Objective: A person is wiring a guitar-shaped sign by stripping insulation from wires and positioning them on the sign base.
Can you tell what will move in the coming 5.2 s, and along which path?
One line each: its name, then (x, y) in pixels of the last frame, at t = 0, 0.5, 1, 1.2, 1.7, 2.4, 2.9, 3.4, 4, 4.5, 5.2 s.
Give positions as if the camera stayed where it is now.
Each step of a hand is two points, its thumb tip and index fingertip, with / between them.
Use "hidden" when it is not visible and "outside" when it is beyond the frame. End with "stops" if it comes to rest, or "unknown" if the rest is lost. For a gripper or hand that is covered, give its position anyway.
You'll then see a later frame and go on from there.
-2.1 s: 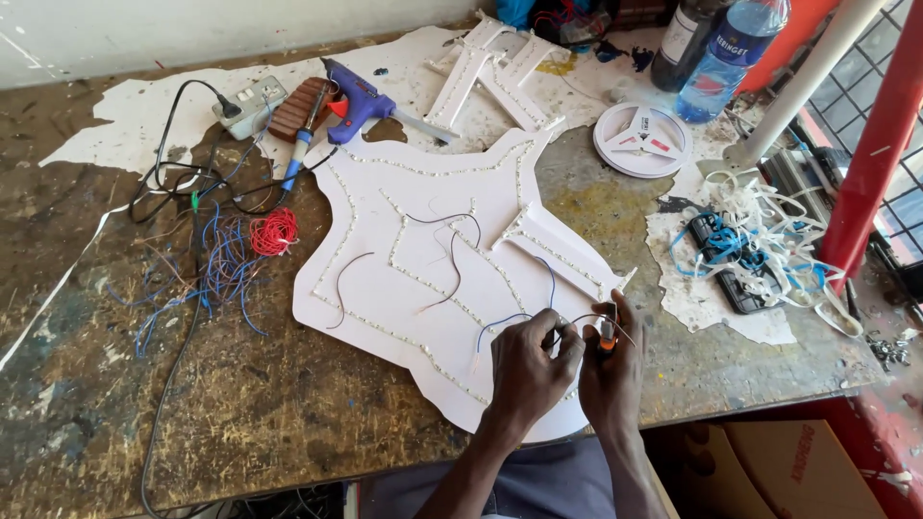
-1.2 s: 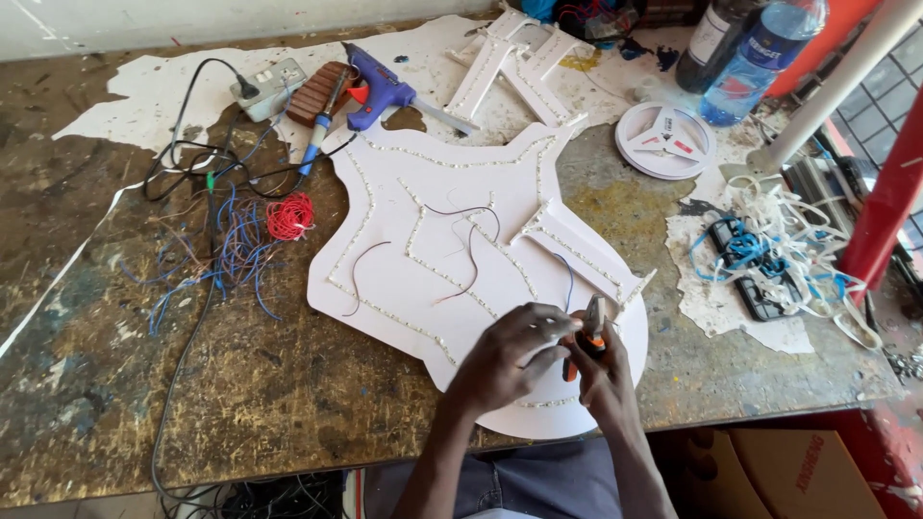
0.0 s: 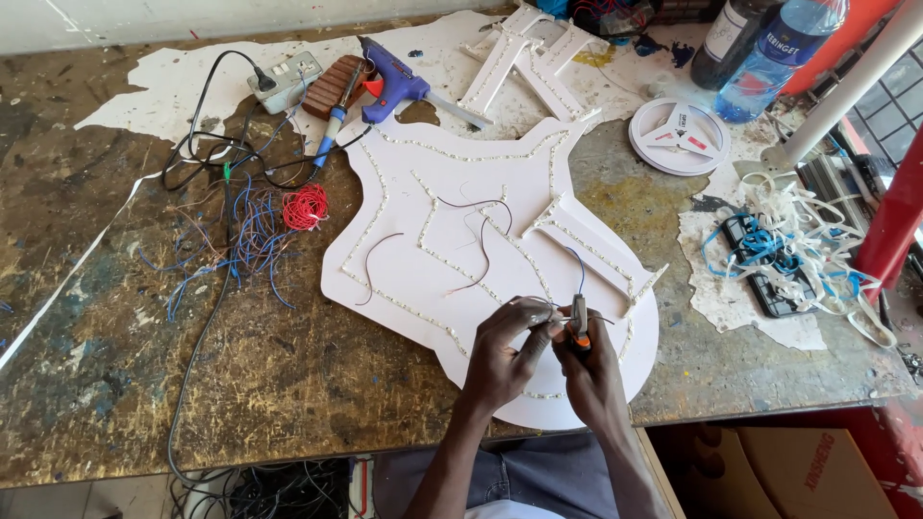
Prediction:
orange and black pliers: (580, 327) (550, 334) (580, 333) (624, 321) (622, 329) (635, 340) (666, 352) (698, 343) (747, 325) (623, 322) (634, 312)
short brown wire: (562, 308) (529, 285) (529, 308) (532, 310) (545, 284) hidden hidden (527, 308) stops
left hand: (556, 324)/(560, 318) (530, 299)/(543, 305) (495, 272)/(505, 291) (496, 273)/(507, 291) (539, 297)/(539, 300) (620, 328)/(645, 296) (663, 344)/(674, 349) (697, 332)/(693, 333) (707, 303)/(700, 292) (534, 285)/(535, 292) (423, 289)/(425, 292)
right hand: (554, 334)/(557, 322) (533, 345)/(536, 342) (550, 331)/(567, 330) (584, 321)/(614, 300) (603, 325)/(603, 319) (606, 353)/(610, 347) (655, 360)/(642, 353) (692, 353)/(687, 324) (713, 328)/(731, 297) (607, 320)/(594, 301) (602, 311)/(621, 283)

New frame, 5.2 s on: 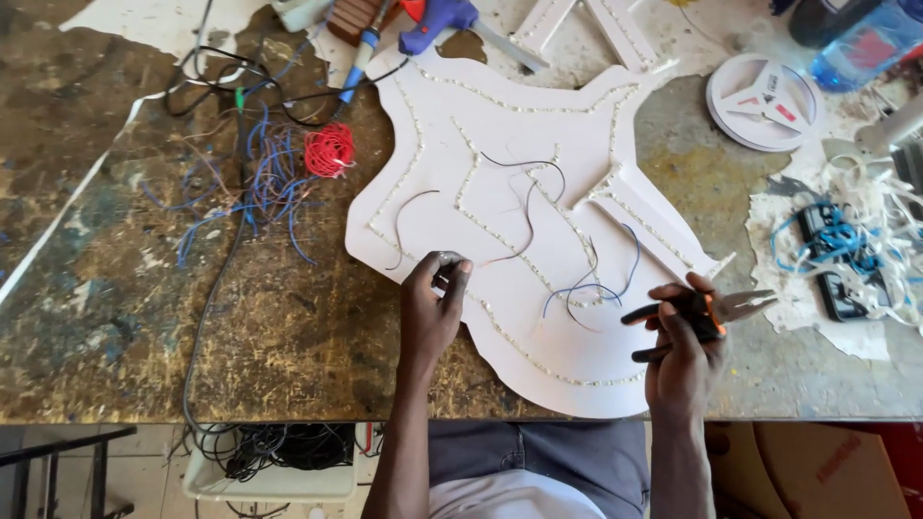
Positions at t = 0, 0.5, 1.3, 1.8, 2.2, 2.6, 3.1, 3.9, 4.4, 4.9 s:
orange and black pliers: (702, 313) (687, 318) (666, 316) (666, 314) (687, 315) (719, 325) (709, 326) (719, 338) (715, 319) (737, 326)
short dark wire: (531, 231) (531, 231) (538, 230) (571, 259) (583, 272) stops
left hand: (467, 264)/(467, 266) (518, 260)/(512, 258) (512, 267)/(513, 268) (545, 291)/(540, 296) (560, 320)/(558, 317) (508, 304)/(511, 300) (502, 303)/(503, 304) (494, 294)/(516, 301) (501, 301)/(513, 335) (516, 303)/(532, 317)
right hand: (664, 307)/(690, 278) (650, 317)/(677, 284) (639, 307)/(643, 282) (641, 304)/(643, 281) (650, 308)/(660, 284) (679, 310)/(700, 289) (673, 311)/(690, 290) (692, 302)/(673, 297) (691, 290)/(669, 298) (723, 302)/(694, 302)

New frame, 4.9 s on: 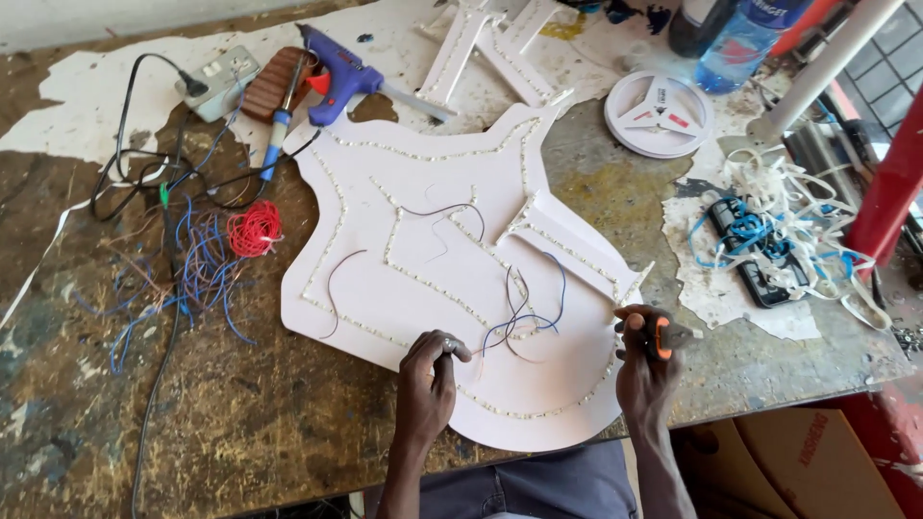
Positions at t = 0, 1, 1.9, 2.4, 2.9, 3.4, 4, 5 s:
orange and black pliers: (659, 336) (651, 340) (554, 364) (447, 358) (353, 381) (335, 370) (448, 329) (425, 322)
short dark wire: (329, 284) (329, 284) (401, 307) (422, 364) hidden hidden hidden hidden
left hand: (448, 351)/(465, 362) (449, 353)/(464, 355) (396, 293)/(404, 291) (415, 370)/(423, 362) (331, 391)/(345, 391) (293, 378)/(309, 382) (413, 342)/(423, 333) (392, 345)/(397, 358)
right hand: (639, 315)/(620, 317) (620, 318)/(613, 318) (521, 341)/(512, 333) (430, 355)/(415, 343) (336, 384)/(326, 353) (321, 366)/(306, 341) (440, 306)/(415, 290) (421, 311)/(420, 305)

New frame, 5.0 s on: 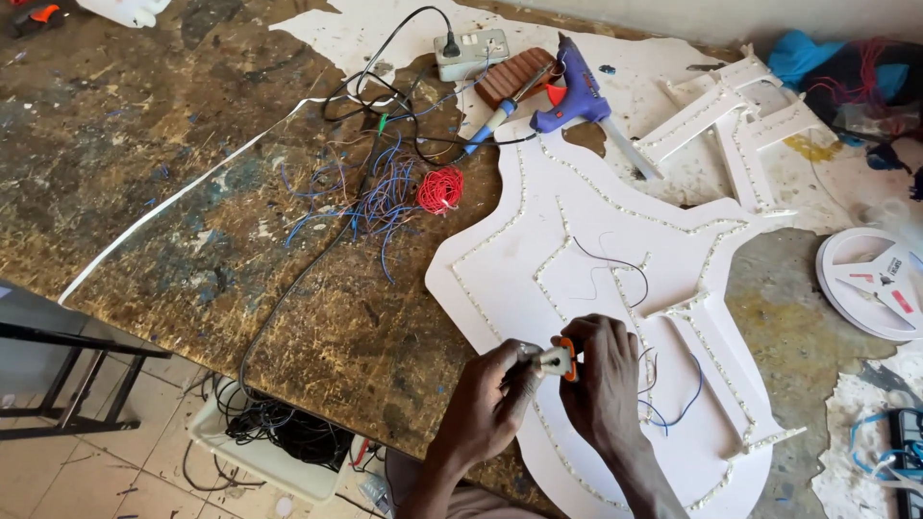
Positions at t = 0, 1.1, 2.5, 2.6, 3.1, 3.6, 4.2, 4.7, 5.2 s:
orange and black pliers: (562, 359) (552, 337) (574, 329) (574, 332) (578, 334) (537, 341) (627, 322) (648, 344) (712, 371)
short dark wire: hidden hidden (529, 317) (531, 319) (549, 310) (522, 282) (488, 245) (491, 254) (493, 261)
short dark wire: (620, 262) (620, 262) (620, 262) (620, 262) (620, 262) (620, 262) (620, 262) (620, 262) (587, 245)
left hand: (542, 368)/(535, 380) (549, 337)/(548, 341) (503, 318)/(493, 333) (504, 317)/(498, 334) (520, 318)/(520, 339) (503, 300)/(502, 322) (494, 263)/(501, 278) (551, 271)/(551, 257) (603, 281)/(611, 292)
right hand: (564, 347)/(567, 342) (521, 374)/(527, 374) (553, 363)/(539, 313) (556, 363)/(539, 315) (558, 342)/(570, 346) (527, 379)/(530, 350) (593, 328)/(603, 296) (621, 356)/(626, 310) (679, 370)/(688, 344)

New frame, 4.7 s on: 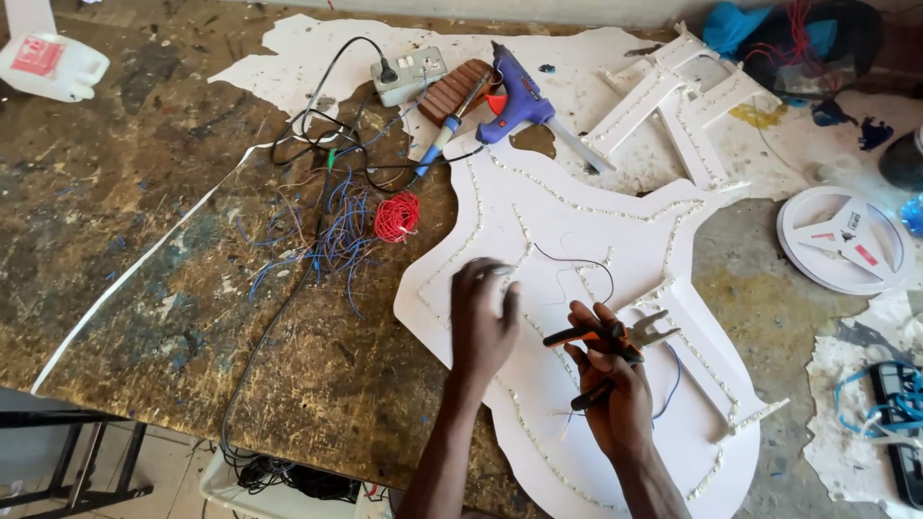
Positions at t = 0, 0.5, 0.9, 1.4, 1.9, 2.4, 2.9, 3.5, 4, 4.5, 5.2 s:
orange and black pliers: (620, 343) (687, 361) (644, 349) (632, 345) (602, 353) (590, 356) (575, 343) (599, 339) (603, 334) (585, 329) (583, 329)
short dark wire: (584, 261) (552, 249) (531, 248) hidden hidden hidden hidden hidden (511, 245) (558, 330) (549, 335)
left hand: (513, 285)/(511, 271) (572, 283)/(581, 293) (526, 287)/(560, 279) (533, 276)/(551, 275) (581, 367)/(590, 360) (567, 365)/(575, 355) (545, 331)/(561, 326) (491, 269)/(501, 304) (528, 275)/(544, 295) (538, 350)/(515, 361) (484, 322)/(473, 324)
right hand: (595, 360)/(595, 311) (655, 364)/(661, 336) (613, 358)/(609, 329) (600, 353)/(601, 326) (595, 355)/(585, 326) (586, 345)/(582, 325) (560, 347)/(566, 339) (567, 343)/(591, 336) (581, 332)/(566, 307) (569, 349)/(557, 313) (566, 344)/(560, 332)

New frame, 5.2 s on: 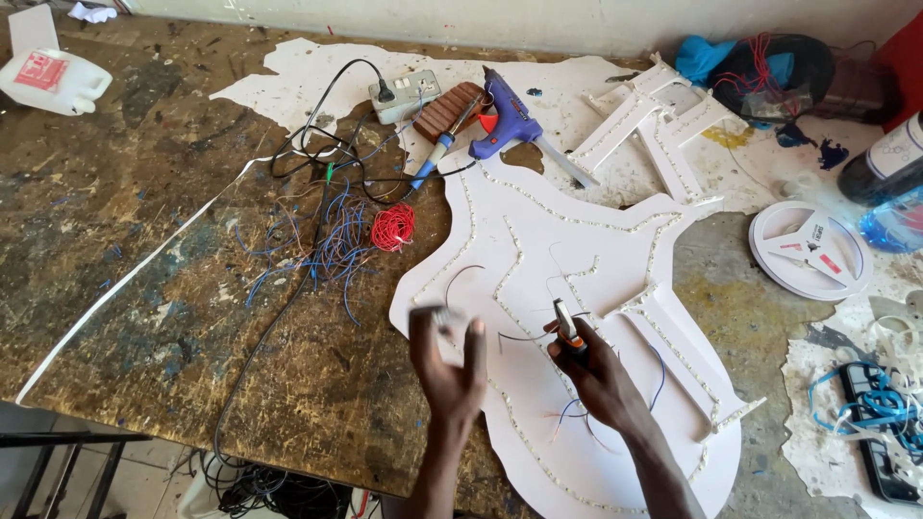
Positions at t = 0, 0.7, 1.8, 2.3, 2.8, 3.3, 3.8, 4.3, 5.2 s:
orange and black pliers: (568, 330) (560, 341) (535, 358) (510, 355) (574, 347) (638, 299) (531, 351) (496, 375) (484, 390)
short dark wire: (537, 337) (509, 323) (543, 339) (509, 305) (481, 277) (467, 296) stops
short blue wire: hidden hidden hidden hidden hidden (342, 291) (367, 305) hidden hidden
left hand: (475, 322)/(464, 323) (540, 342)/(548, 341) (511, 367)/(518, 364) (453, 318)/(459, 332) (496, 300)/(491, 316) (343, 334)/(345, 310) (386, 340)/(383, 327) (451, 390)/(460, 372) (450, 409)/(460, 404)
right hand: (552, 344)/(547, 334) (545, 355)/(551, 361) (509, 384)/(524, 372) (491, 390)/(490, 362) (544, 352)/(534, 330) (608, 321)/(605, 264) (516, 356)/(500, 336) (475, 375)/(471, 366) (459, 377)/(475, 374)

